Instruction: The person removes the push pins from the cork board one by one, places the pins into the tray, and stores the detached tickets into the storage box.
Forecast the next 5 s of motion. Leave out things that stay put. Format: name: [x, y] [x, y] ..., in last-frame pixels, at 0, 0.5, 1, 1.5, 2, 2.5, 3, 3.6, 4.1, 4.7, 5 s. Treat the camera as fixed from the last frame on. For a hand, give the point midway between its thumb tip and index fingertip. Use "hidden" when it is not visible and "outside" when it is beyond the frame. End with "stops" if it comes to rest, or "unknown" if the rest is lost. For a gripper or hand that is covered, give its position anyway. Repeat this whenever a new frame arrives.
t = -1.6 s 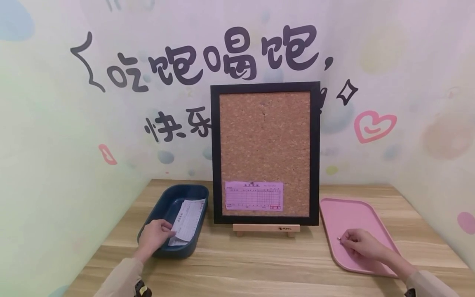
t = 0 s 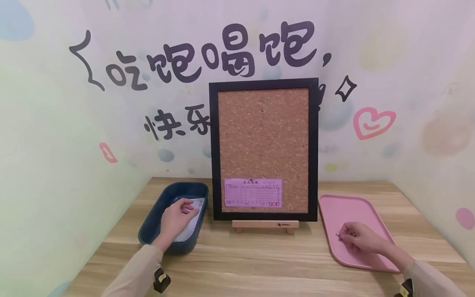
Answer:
left hand: [195, 206] [213, 193] [219, 189] stops
right hand: [339, 237] [339, 225] [318, 199] [290, 182] [268, 181] [260, 182] [253, 181] stops

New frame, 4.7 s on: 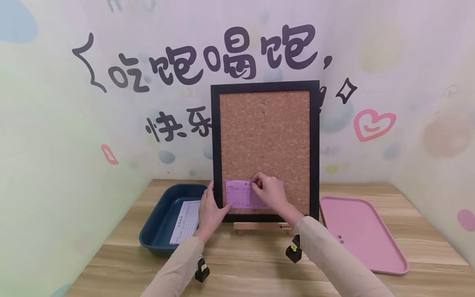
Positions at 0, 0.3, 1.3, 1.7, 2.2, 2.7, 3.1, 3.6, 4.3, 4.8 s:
small metal push pin: [252, 182] [252, 182] [257, 184] [266, 189] [269, 192] stops
right hand: [252, 183] [252, 182] [257, 187] [264, 192] [268, 195] stops

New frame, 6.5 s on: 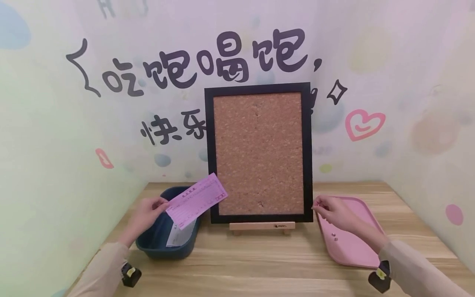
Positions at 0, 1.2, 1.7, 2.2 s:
pink paper ticket: [196, 200] [172, 218] [180, 219] [185, 221]
small metal push pin: [314, 205] [338, 234] stops
left hand: [170, 204] [152, 223] [159, 228] [169, 233]
right hand: [312, 208] [337, 234] stops

